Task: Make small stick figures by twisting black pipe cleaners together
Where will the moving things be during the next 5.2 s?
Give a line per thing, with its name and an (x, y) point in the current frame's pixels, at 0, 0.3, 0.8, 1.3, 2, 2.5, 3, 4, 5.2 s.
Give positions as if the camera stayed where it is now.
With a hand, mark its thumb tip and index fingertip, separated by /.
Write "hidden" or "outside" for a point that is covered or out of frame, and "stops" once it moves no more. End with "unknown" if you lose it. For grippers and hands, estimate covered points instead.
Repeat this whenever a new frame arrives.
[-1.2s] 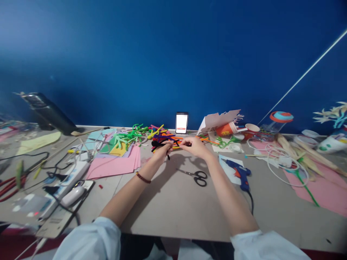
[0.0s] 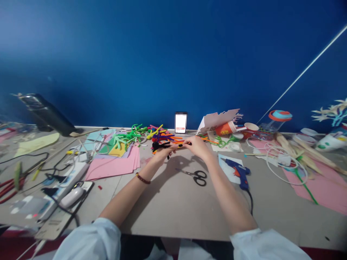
right hand: (185, 145)/(182, 147) (185, 142)/(183, 144) (182, 146)/(179, 149) (182, 142)/(181, 144) (186, 145)/(183, 147) (184, 146)/(182, 148) (184, 145)/(183, 147) (182, 146)/(181, 148) (198, 171)/(195, 168)

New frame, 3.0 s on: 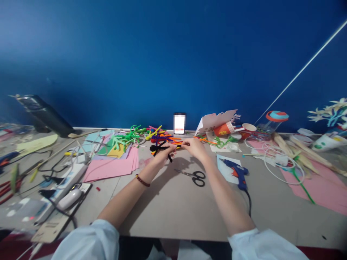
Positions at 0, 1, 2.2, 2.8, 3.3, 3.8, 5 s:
black pipe cleaner stick figure: (162, 148) (160, 148) (159, 148) (155, 154) (155, 153) (156, 155) (168, 163)
small black-handled scissors: (194, 176) hidden (193, 175) (193, 177) (193, 171) (187, 165) (187, 166)
left hand: (177, 146)/(174, 149) (173, 142)/(170, 145) (170, 142)/(169, 141) (166, 149)/(166, 152) (160, 149)/(166, 155) (165, 151)/(164, 158) (175, 161)/(173, 168)
right hand: (183, 146)/(181, 148) (180, 147)/(179, 149) (197, 172)/(194, 168) (201, 179)/(196, 175) (199, 175)/(198, 173) (185, 169)/(191, 168) (185, 170)/(190, 173)

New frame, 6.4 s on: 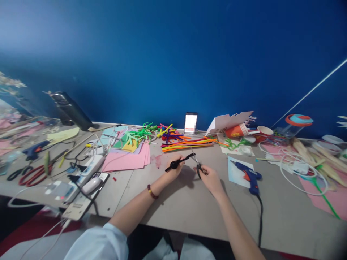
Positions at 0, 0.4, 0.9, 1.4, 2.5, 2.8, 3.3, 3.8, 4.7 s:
black pipe cleaner stick figure: (179, 162) (179, 162) (178, 160) (178, 161) (178, 160) (178, 160) (178, 160) (176, 158) (174, 156)

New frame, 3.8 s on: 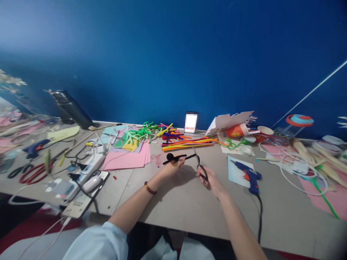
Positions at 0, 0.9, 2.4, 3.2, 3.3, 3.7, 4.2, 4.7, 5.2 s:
black pipe cleaner stick figure: (176, 157) (174, 156) (174, 156) (172, 159) (172, 159) (171, 160) (170, 158) (169, 158) (167, 157)
left hand: (185, 156)/(181, 165) (182, 154)/(178, 164) (182, 154)/(178, 164) (186, 157)/(186, 162) (186, 157)/(186, 162) (186, 157)/(186, 161) (186, 157)/(185, 163) (184, 155)/(184, 159) (178, 150)/(177, 151)

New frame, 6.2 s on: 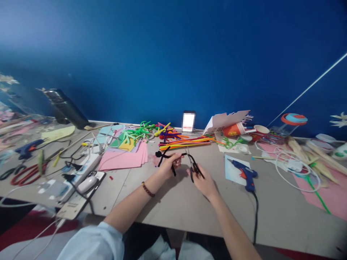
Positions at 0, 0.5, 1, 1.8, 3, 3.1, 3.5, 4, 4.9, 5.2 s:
black pipe cleaner stick figure: (167, 157) (169, 159) (169, 159) hidden (170, 157) (170, 157) (173, 159) (179, 160) (184, 159) (184, 157)
small black-handled scissors: (192, 166) (193, 168) (193, 170) (196, 167) (189, 172) stops
right hand: (189, 171)/(191, 173) (188, 172)/(193, 176) (188, 172)/(192, 177) (192, 166)/(193, 172) (191, 174)/(192, 174) (191, 174)/(191, 174) (188, 171)/(189, 165) (192, 168)/(190, 167) (196, 166)/(193, 166) (200, 163)/(200, 158)

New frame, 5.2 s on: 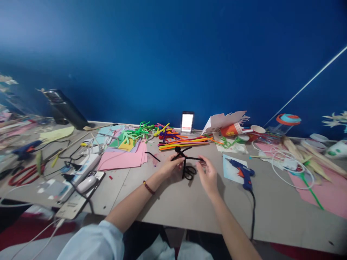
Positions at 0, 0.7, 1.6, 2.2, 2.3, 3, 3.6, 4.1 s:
black pipe cleaner stick figure: (183, 156) (171, 147) (165, 144) (165, 145) (166, 146) (166, 146) (174, 151) (178, 154)
short black pipe cleaner piece: (152, 155) (152, 155) (160, 166) (181, 153) (183, 152) (190, 144) (203, 143) (200, 156)
left hand: (185, 159)/(186, 156) (167, 146)/(175, 146) (165, 145)/(165, 139) (166, 143)/(165, 143) (166, 144)/(165, 144) (168, 145)/(165, 146) (176, 150)/(173, 149) (179, 155)/(180, 153)
right hand: (198, 162)/(199, 157) (173, 176)/(169, 171) (164, 166)/(163, 166) (190, 155)/(189, 154) (190, 154)/(190, 153) (197, 152)/(196, 150) (194, 153)/(194, 150) (188, 155)/(187, 154)

